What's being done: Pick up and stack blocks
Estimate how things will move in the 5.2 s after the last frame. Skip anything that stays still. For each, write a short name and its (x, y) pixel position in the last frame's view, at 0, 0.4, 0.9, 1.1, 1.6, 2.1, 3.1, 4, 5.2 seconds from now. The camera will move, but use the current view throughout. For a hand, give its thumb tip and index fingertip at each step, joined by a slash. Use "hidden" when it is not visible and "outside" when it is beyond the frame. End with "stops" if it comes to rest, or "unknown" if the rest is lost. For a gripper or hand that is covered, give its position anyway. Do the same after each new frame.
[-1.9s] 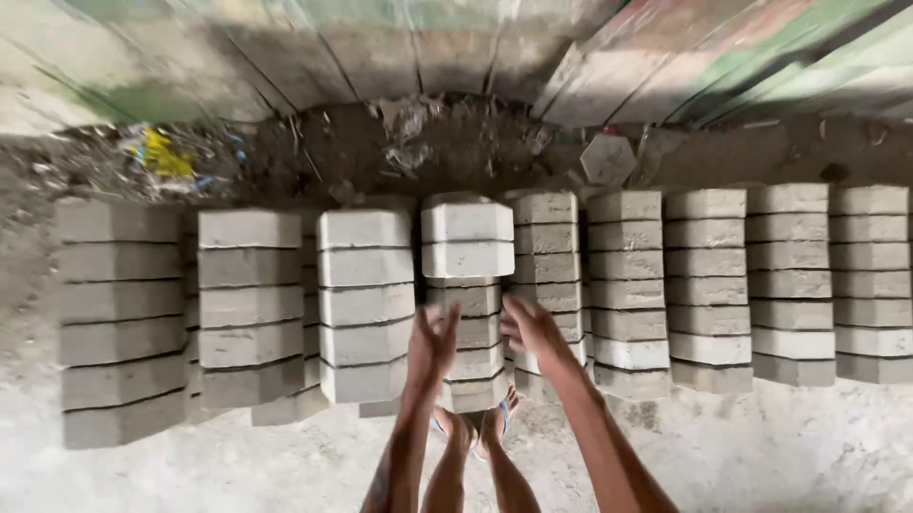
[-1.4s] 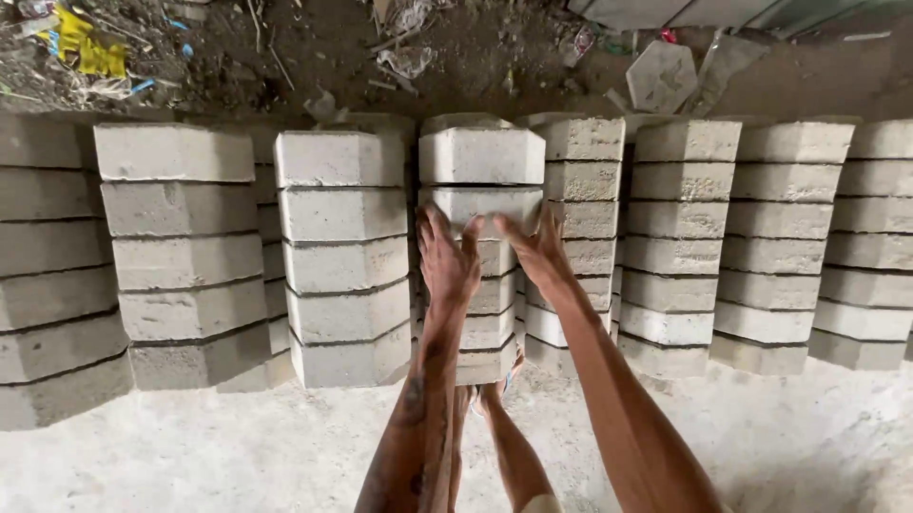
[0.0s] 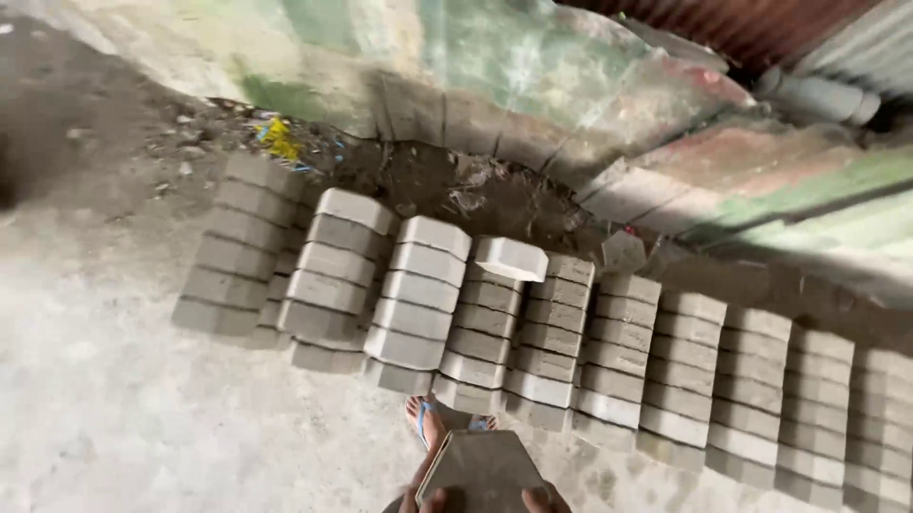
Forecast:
hexagonal concrete paving block: (482, 477) outside outside outside outside outside outside hidden hidden
left hand: (450, 478)/(441, 462) outside outside outside outside outside outside unknown
right hand: (530, 479)/(518, 478) outside/(497, 504) outside outside outside outside unknown

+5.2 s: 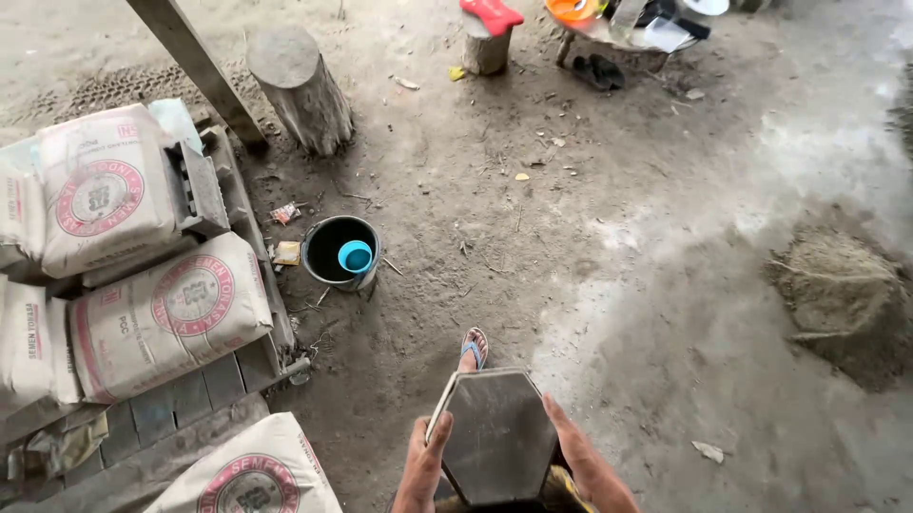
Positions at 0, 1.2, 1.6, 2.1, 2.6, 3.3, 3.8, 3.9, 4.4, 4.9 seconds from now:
hexagonal concrete paving block: (495, 436) outside outside outside outside outside outside outside outside outside
left hand: (446, 416)/(444, 434) outside/(400, 15) outside outside outside outside outside outside outside outside
right hand: (550, 397)/(547, 395) outside/(466, 26) outside outside outside outside outside outside outside outside

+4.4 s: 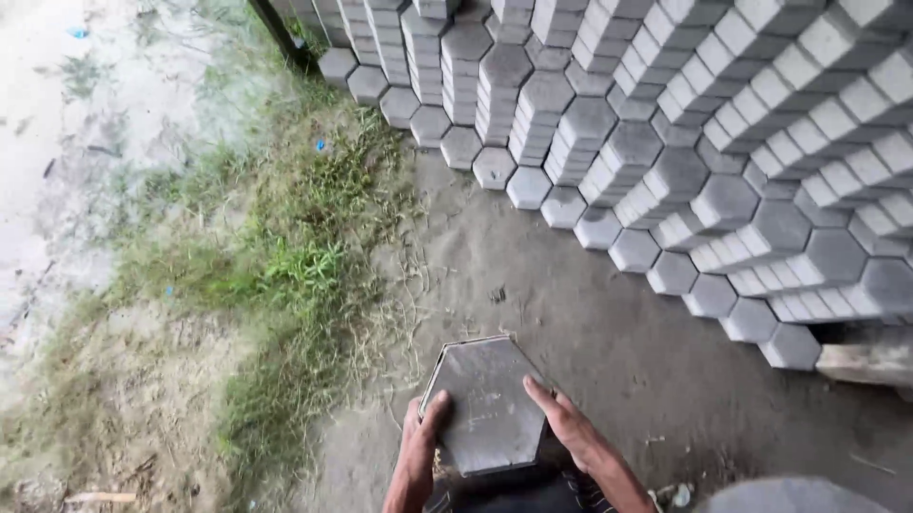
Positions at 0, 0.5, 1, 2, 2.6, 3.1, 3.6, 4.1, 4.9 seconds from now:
hexagonal concrete paving block: (488, 405) (509, 149) outside outside outside outside outside hidden hidden
left hand: (441, 395)/(414, 402) (461, 205)/(465, 220) (474, 55)/(475, 77) (457, 7)/(457, 22) (465, 35)/(456, 44) (479, 70)/(477, 82) (531, 158)/(535, 156) (687, 350)/(680, 353) outside
right hand: (529, 382)/(529, 375) (555, 190)/(550, 213) (539, 19)/(548, 46) outside/(492, 18) (490, 23)/(499, 49) (485, 58)/(478, 71) (574, 117)/(563, 130) (726, 376)/(706, 365) outside

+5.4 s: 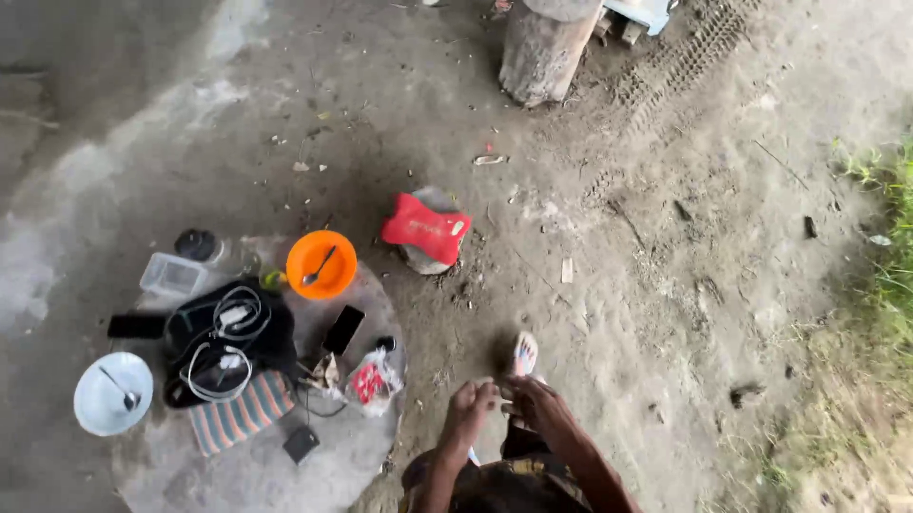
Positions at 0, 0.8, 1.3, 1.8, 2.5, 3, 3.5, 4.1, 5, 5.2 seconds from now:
left hand: (490, 383)/(495, 384) (492, 166)/(494, 177) outside/(449, 2) outside outside outside outside outside outside outside
right hand: (517, 377)/(504, 376) (542, 95)/(528, 115) outside outside outside outside outside outside outside outside

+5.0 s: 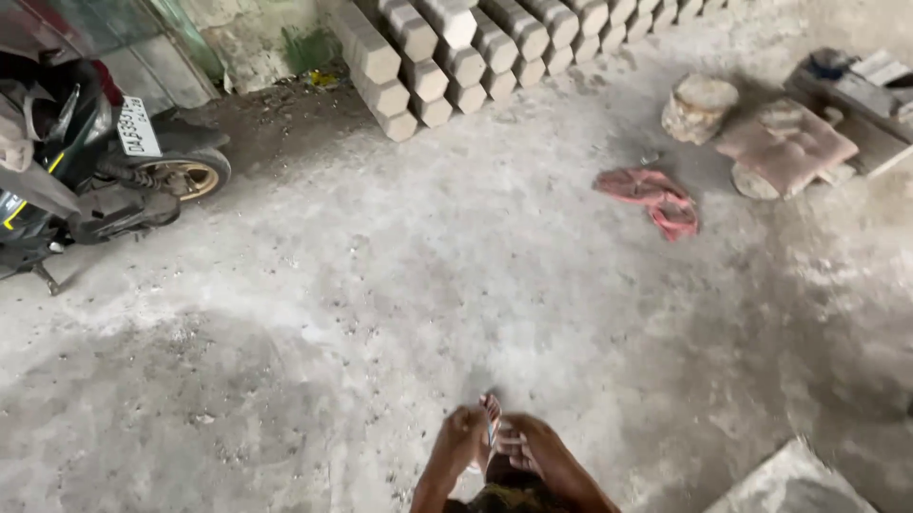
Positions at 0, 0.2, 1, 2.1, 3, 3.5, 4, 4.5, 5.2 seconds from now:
hexagonal concrete paving block: (451, 19) (451, 19) (451, 19) (451, 19) (451, 19) (469, 17) (474, 36) (473, 29) (496, 27)
left hand: (487, 408)/(489, 417) (477, 290)/(477, 296) (513, 64)/(513, 78) outside outside outside outside/(458, 15) outside outside/(475, 4)
right hand: (508, 414)/(495, 421) (511, 278)/(497, 286) (542, 57)/(534, 76) outside outside outside outside outside outside

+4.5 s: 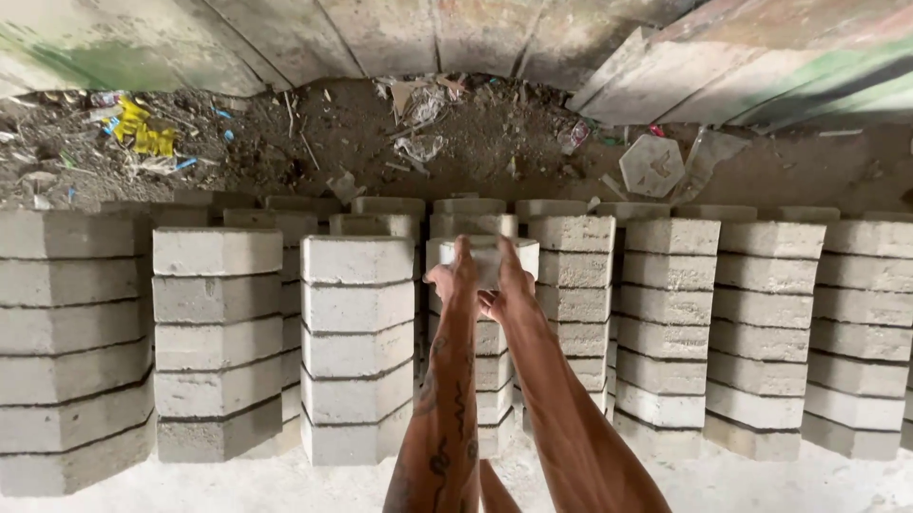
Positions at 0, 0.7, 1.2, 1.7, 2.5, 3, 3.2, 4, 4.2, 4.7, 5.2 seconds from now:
hexagonal concrete paving block: (485, 264) (505, 354) outside outside outside outside outside outside outside outside outside
left hand: (474, 233)/(429, 284) (466, 387)/(434, 391) outside outside outside outside outside outside outside outside outside
right hand: (497, 238)/(506, 273) (533, 400)/(545, 385) outside outside outside outside outside outside outside outside outside

